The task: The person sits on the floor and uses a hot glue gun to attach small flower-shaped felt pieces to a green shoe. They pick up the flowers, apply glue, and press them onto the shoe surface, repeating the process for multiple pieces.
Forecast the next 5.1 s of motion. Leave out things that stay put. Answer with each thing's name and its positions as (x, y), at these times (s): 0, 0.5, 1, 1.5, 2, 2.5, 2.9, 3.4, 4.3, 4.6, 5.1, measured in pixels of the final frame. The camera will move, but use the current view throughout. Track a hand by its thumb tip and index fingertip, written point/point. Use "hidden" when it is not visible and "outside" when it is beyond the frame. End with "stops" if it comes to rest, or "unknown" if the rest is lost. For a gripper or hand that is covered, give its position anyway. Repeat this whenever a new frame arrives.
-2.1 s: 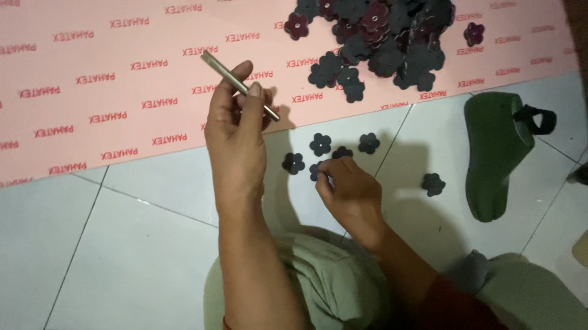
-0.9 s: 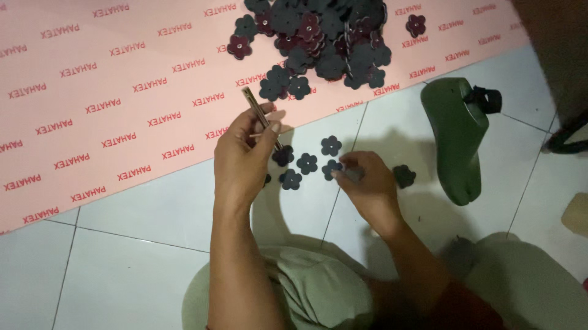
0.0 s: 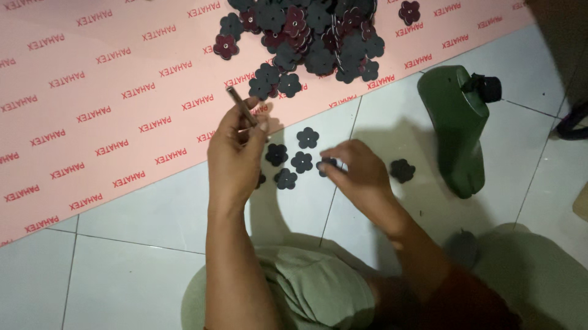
metal punch rod: (245, 111) (291, 117) (286, 120) (286, 120) (288, 121) (302, 129) (311, 130) (311, 132) (310, 135) stops
green shoe last with black strap: (456, 126) (456, 126) (454, 120) (454, 119) (454, 118) (454, 117) (423, 129) (368, 149) (416, 142) (412, 142) (411, 142)
black flower cutout: (326, 167) (332, 151) stops
left hand: (265, 122)/(257, 100) (304, 129)/(303, 113) (299, 130)/(300, 116) (300, 133)/(298, 117) (301, 131)/(300, 117) (309, 138)/(309, 131) (313, 138)/(314, 128) (312, 139)/(316, 126) (318, 148)/(320, 138) (320, 149)/(321, 140) (324, 150)/(324, 140)
right hand: (323, 167)/(325, 155) (431, 139)/(456, 124) (464, 138)/(479, 124) (465, 139)/(479, 126) (465, 139)/(481, 128) (427, 147)/(483, 126) (404, 169)/(441, 136) (366, 197)/(404, 137) (396, 176)/(426, 148) (394, 176)/(431, 142) (391, 176)/(437, 141)

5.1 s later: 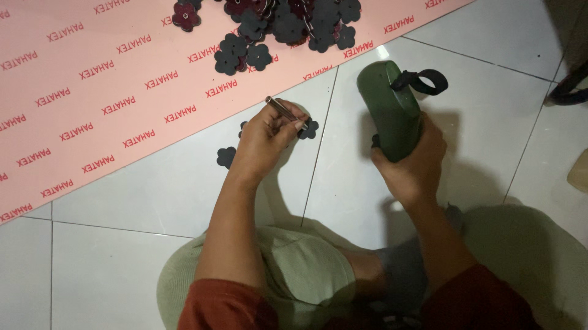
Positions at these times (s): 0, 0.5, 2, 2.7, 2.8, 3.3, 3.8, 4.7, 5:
metal punch rod: (286, 113) (288, 111) (311, 116) (267, 96) (224, 89) (227, 111) (229, 111) (250, 116) (256, 118)
green shoe last with black strap: (391, 114) (391, 112) (397, 127) (392, 130) (382, 125) (362, 129) (363, 130) (364, 128) (427, 144)
black flower cutout: (243, 129) (243, 129) (243, 129) (243, 129) (243, 129) (243, 129) (243, 129) (243, 129) (255, 123)
left hand: (299, 125)/(299, 115) (301, 124)/(300, 116) (312, 123)/(312, 117) (281, 106)/(281, 101) (244, 94)/(240, 86) (244, 118)/(241, 113) (246, 120)/(243, 114) (255, 126)/(256, 121) (255, 125)/(257, 118)
right hand: (372, 151)/(419, 112) (373, 152)/(420, 111) (365, 174)/(395, 131) (363, 176)/(393, 132) (364, 171)/(394, 130) (356, 168)/(390, 125) (356, 167)/(391, 124) (358, 169)/(389, 126) (343, 192)/(374, 143)

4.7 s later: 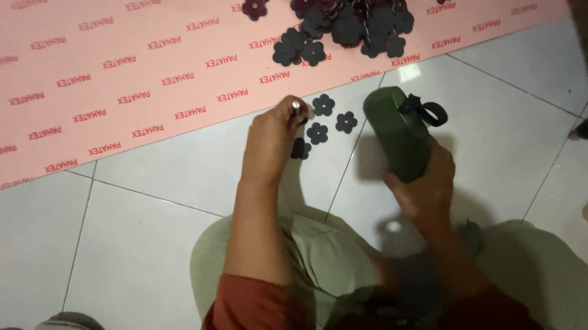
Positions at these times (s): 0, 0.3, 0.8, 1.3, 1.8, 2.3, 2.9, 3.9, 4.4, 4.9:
metal punch rod: (297, 108) (303, 110) (313, 101) (323, 93) (317, 136) (289, 94) (288, 89) (296, 90) stops
green shoe last with black strap: (399, 136) (470, 153) (354, 138) (413, 137) (402, 128) stops
black flower cutout: (301, 120) (310, 116) (323, 109) (334, 103) (338, 106) stops
black flower cutout: (300, 148) (300, 148) (300, 148) (301, 141) (301, 133) (301, 126) stops
black flower cutout: (317, 133) (317, 133) (317, 133) (317, 133) (322, 133) (314, 109) stops
black flower cutout: (322, 105) (322, 105) (336, 100) (349, 95) (359, 98) stops
left hand: (300, 118)/(301, 114) (300, 117)/(303, 111) (293, 118)/(299, 110) (330, 103)/(330, 99) (323, 152)/(322, 148) (306, 103)/(303, 98) (305, 94)/(300, 90) (308, 99)/(306, 95) stops
right hand: (386, 174)/(423, 137) (377, 191)/(417, 147) (348, 185)/(371, 127) (393, 173)/(424, 143) (384, 166)/(429, 127) stops

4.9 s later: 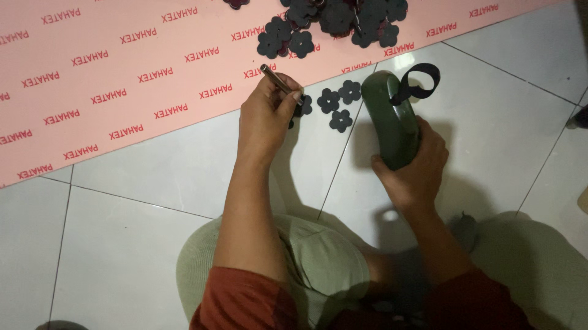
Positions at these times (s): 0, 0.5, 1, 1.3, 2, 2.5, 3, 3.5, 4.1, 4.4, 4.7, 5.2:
metal punch rod: (281, 84) (287, 86) (309, 102) (312, 99) (275, 84) (255, 100) (259, 100) (264, 100) (267, 101) (279, 110) (286, 112) (298, 102)
green shoe last with black strap: (391, 121) (392, 121) (395, 125) (398, 147) (383, 120) (371, 122) (371, 122) (371, 123) (371, 124) (371, 124) (400, 146) (318, 137)
black flower cutout: (291, 122) (291, 122) (291, 122) (291, 122) (291, 122) (281, 118) (284, 120) (284, 120) (284, 120) (284, 120) (297, 120) (318, 120)
black flower cutout: (303, 105) (303, 105) (303, 105) (303, 105) (303, 105) (303, 105) (303, 105) (303, 105) (303, 105) (303, 105) (303, 105) (318, 100)
left hand: (298, 94)/(294, 90) (300, 99)/(297, 92) (310, 110)/(308, 101) (307, 108)/(308, 98) (291, 91)/(289, 85) (274, 111)/(270, 104) (276, 110)/(272, 104) (276, 112)/(275, 105) (278, 114)/(276, 109) (280, 124)/(284, 115) (284, 126)/(285, 120) (280, 110)/(285, 116)
right hand: (375, 161)/(421, 118) (375, 162)/(420, 119) (382, 169)/(423, 129) (359, 190)/(370, 151) (361, 163)/(399, 124) (362, 160)/(403, 125) (362, 159)/(404, 125) (361, 160)/(402, 125) (362, 162)/(402, 124) (360, 162)/(399, 123) (352, 204)/(378, 151) (327, 188)/(356, 131)

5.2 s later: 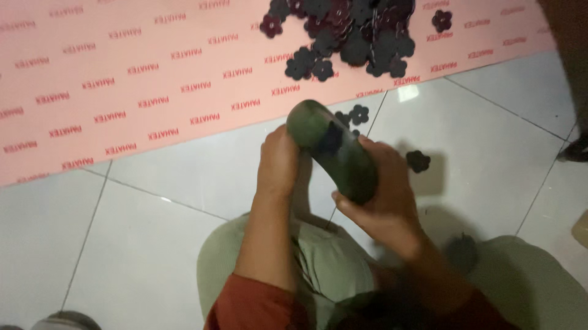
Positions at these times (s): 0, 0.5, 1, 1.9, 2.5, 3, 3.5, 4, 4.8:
metal punch rod: (318, 120) (331, 111) (274, 125) (288, 101) (290, 102) (293, 102) (303, 109) (315, 113) (335, 114)
green shoe last with black strap: (334, 151) (427, 137) (387, 142) (381, 142) (380, 142) (381, 142) (381, 142) (443, 156) (422, 132)
black flower cutout: (274, 150) (274, 150) (290, 142) (309, 122) (310, 122) (310, 122) (310, 122) (321, 125) (337, 128)
black flower cutout: (333, 137) (351, 138) stops
black flower cutout: (334, 120) (349, 117) stops
left hand: (302, 126)/(305, 131) (343, 121)/(341, 115) (287, 142)/(274, 141) (303, 109)/(301, 105) (303, 110)/(302, 106) (305, 113)/(303, 109) (309, 119)/(306, 117) (314, 122)/(311, 113) (341, 122)/(337, 118)
right hand: (339, 197)/(369, 148) (402, 174)/(443, 147) (373, 178)/(409, 141) (368, 177)/(408, 140) (368, 178)/(408, 141) (368, 177)/(407, 140) (368, 176)/(406, 141) (367, 200)/(394, 164) (396, 170)/(435, 140)

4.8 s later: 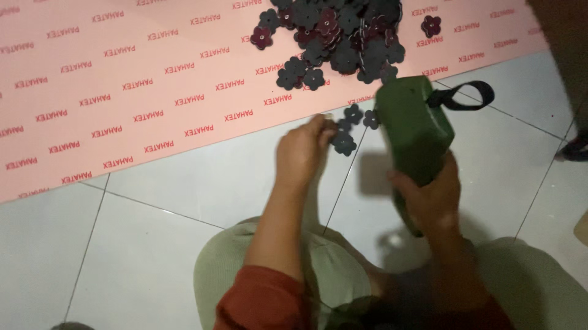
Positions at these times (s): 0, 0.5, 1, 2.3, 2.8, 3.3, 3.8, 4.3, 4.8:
metal punch rod: (328, 121) (247, 82) (262, 70) (297, 109) (298, 109) (299, 109) (309, 116) (318, 125) (321, 124)
green shoe last with black strap: (415, 136) (437, 137) (435, 136) (438, 136) (438, 136) (438, 135) (437, 135) (440, 137) (398, 150)
black flower cutout: (331, 135) (350, 144) stops
black flower cutout: (342, 127) (375, 139) stops
black flower cutout: (286, 80) (286, 80) (285, 77) (312, 132) (312, 134) (312, 134) (312, 134) (329, 139) (347, 145)
left hand: (334, 129)/(330, 125) (265, 85)/(258, 81) (289, 87)/(273, 80) (309, 112)/(311, 103) (310, 115)/(312, 106) (312, 113)/(314, 103) (314, 127)/(317, 120) (315, 135)/(318, 127) (320, 134)/(320, 123)
right hand: (390, 175)/(429, 144) (408, 165)/(460, 145) (408, 165)/(460, 143) (410, 165)/(458, 144) (410, 165)/(462, 145) (409, 164)/(462, 144) (409, 165)/(460, 145) (404, 189)/(445, 156) (358, 192)/(411, 141)

